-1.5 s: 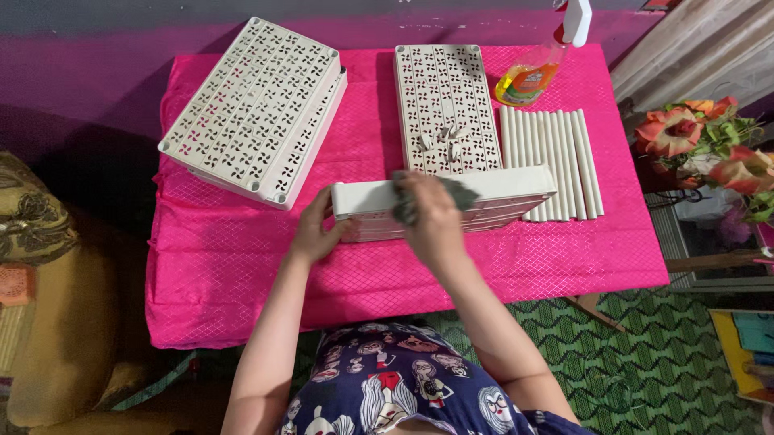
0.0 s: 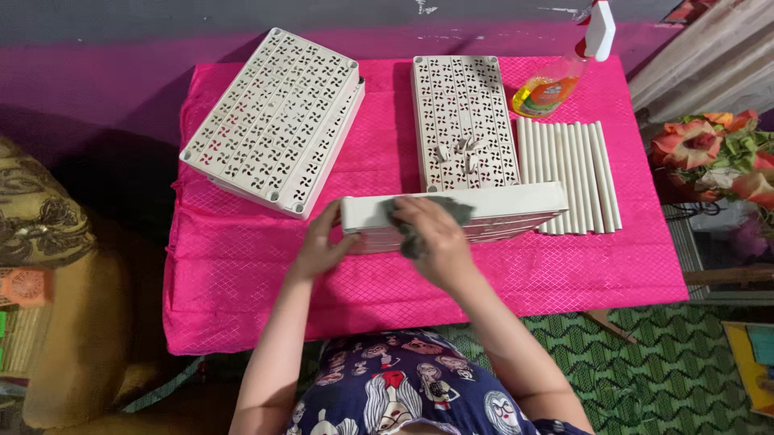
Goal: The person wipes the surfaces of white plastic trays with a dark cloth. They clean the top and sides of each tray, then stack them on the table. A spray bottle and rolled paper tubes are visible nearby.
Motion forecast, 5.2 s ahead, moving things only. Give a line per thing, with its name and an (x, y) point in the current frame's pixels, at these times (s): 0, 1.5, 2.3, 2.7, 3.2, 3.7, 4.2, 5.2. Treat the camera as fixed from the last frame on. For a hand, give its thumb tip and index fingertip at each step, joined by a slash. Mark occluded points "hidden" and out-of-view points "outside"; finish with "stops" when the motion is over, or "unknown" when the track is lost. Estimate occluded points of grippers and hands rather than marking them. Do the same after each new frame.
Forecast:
white perforated plastic tray: (455, 215) (404, 222) (407, 226) (404, 225) (491, 193) (441, 194) (471, 180) (469, 177)
dark green cloth: (423, 220) (529, 214) (534, 227) (548, 214) (618, 180) (522, 172) (451, 185) (434, 188)
left hand: (360, 235)/(349, 198) (444, 230)/(438, 187) (446, 234)/(439, 192) (447, 236)/(438, 190) (423, 228)/(405, 186) (388, 232)/(365, 179) (398, 211)/(373, 158) (398, 210)/(374, 159)
right hand: (410, 232)/(402, 210) (524, 201)/(522, 188) (526, 217)/(529, 204) (544, 199)/(546, 186) (599, 163)/(602, 146) (520, 168)/(523, 134) (437, 198)/(421, 168) (418, 209)/(405, 186)

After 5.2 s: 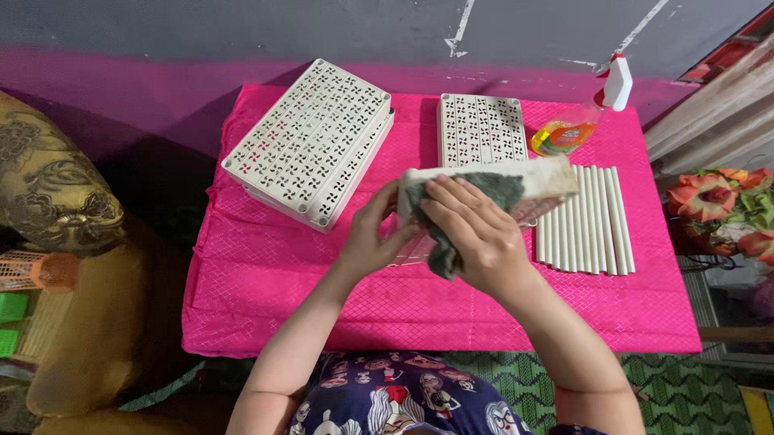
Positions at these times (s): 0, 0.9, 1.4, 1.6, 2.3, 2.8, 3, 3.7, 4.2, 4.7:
white perforated plastic tray: (490, 203) (478, 207) (482, 205) (482, 205) (496, 211) (494, 208) (483, 210) (479, 211) (454, 220) (445, 214)
dark green cloth: (460, 208) (464, 183) (420, 181) (428, 187) (500, 211) (480, 214) (566, 188) (550, 193) (567, 222) (548, 221)
left hand: (421, 229)/(402, 180) (423, 230)/(404, 177) (424, 226)/(405, 175) (426, 229)/(406, 175) (426, 238)/(410, 185) (427, 237)/(411, 182) (430, 238)/(411, 184) (429, 242)/(412, 185) (387, 236)/(374, 180) (380, 233)/(368, 179)
right hand: (443, 226)/(433, 203) (438, 202)/(436, 168) (442, 193)/(414, 150) (444, 189)/(419, 153) (472, 240)/(464, 203) (467, 229)/(460, 202) (559, 188)/(564, 150) (543, 196)/(547, 159) (561, 205)/(563, 189) (535, 207)/(545, 190)

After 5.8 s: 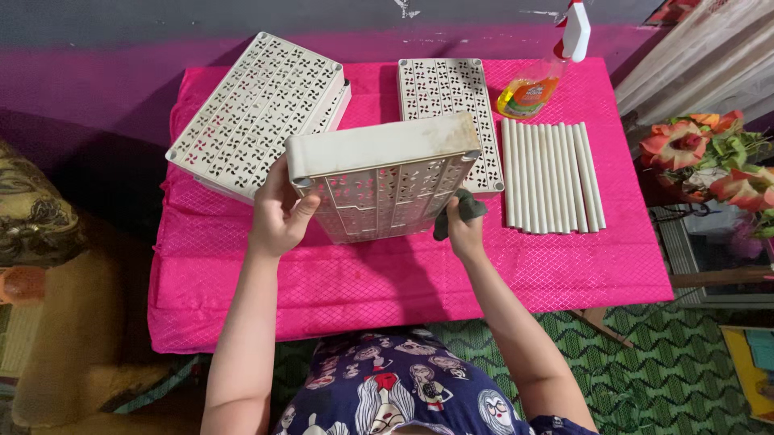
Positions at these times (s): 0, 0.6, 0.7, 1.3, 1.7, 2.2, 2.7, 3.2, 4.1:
white perforated plastic tray: (382, 179) (400, 184) (399, 188) (402, 195) (405, 189) (404, 190) (405, 228) (402, 246) (399, 251)
dark green cloth: (457, 211) (495, 166) (483, 173) (440, 175) (522, 126) (534, 174) (513, 215) (506, 236) (500, 215)
left hand: (316, 197)/(301, 151) (309, 228)/(299, 180) (323, 227)/(318, 189) (322, 211)/(309, 171) (318, 206)/(301, 159) (322, 198)/(310, 161) (327, 189)/(327, 193) (340, 203)/(321, 215) (428, 156)/(410, 163)
right hand: (451, 199)/(446, 198) (473, 181)/(477, 138) (466, 187)/(467, 145) (434, 179)/(427, 156) (507, 123)/(511, 106) (516, 160)/(515, 152) (497, 202)/(497, 198) (492, 222)/(491, 219) (510, 196)/(506, 189)

